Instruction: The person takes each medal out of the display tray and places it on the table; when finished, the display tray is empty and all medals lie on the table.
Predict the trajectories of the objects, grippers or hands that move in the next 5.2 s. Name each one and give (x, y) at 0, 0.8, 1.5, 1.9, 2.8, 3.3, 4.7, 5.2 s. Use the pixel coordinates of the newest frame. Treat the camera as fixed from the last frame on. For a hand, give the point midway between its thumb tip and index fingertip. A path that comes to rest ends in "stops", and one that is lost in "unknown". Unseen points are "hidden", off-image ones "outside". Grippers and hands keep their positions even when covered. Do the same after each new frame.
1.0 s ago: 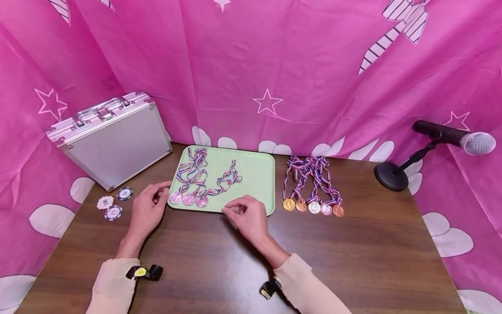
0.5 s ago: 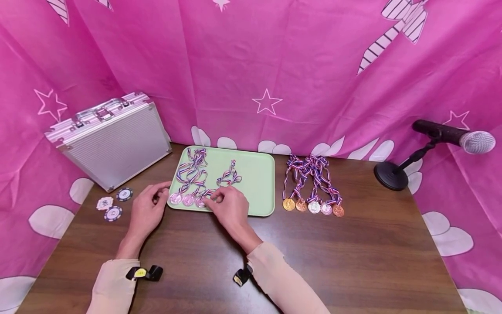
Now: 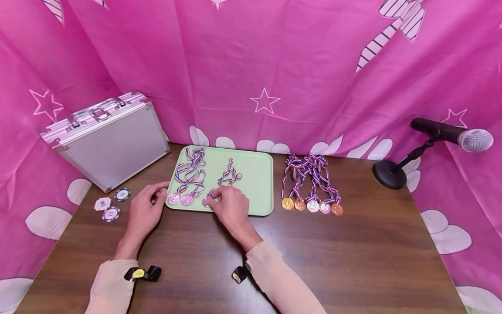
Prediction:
silver medal with striped ribbon: (208, 201) (228, 202) (251, 186) (298, 156) (347, 193) (347, 209) stops
right hand: (201, 198) (220, 200) (244, 180) (294, 150) (342, 187) (341, 204) (295, 199) (250, 203)

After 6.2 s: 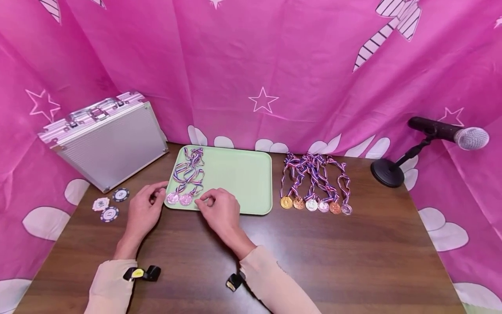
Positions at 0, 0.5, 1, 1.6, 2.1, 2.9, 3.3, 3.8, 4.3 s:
silver medal with striped ribbon: (185, 199) (185, 199) (201, 201) (219, 200) (221, 199) (238, 170) (286, 144) (361, 128) (355, 194)
right hand: (192, 200) (186, 200) (199, 196) (215, 196) (215, 196) (233, 163) (283, 137) (355, 125) (348, 189)

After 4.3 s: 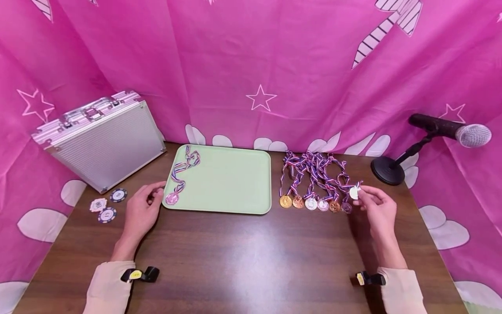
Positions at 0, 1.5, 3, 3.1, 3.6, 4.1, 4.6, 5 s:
silver medal with striped ribbon: (355, 193) (356, 208) stops
right hand: (348, 187) (352, 203) (260, 206) (252, 206) (209, 205) (182, 200) (177, 199) (177, 195)

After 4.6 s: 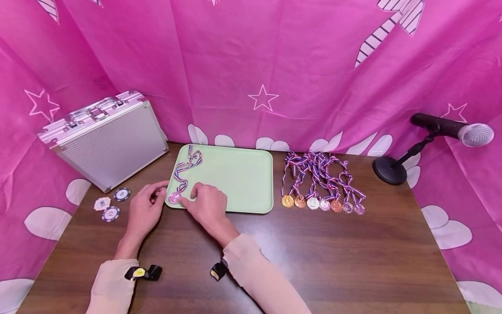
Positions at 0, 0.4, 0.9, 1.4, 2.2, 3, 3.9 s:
silver medal with striped ribbon: (174, 198) (177, 198) (209, 200) (235, 200) (234, 201) (276, 168) (376, 164)
right hand: (180, 198) (180, 195) (207, 194) (230, 194) (228, 197) (271, 162) (369, 161)

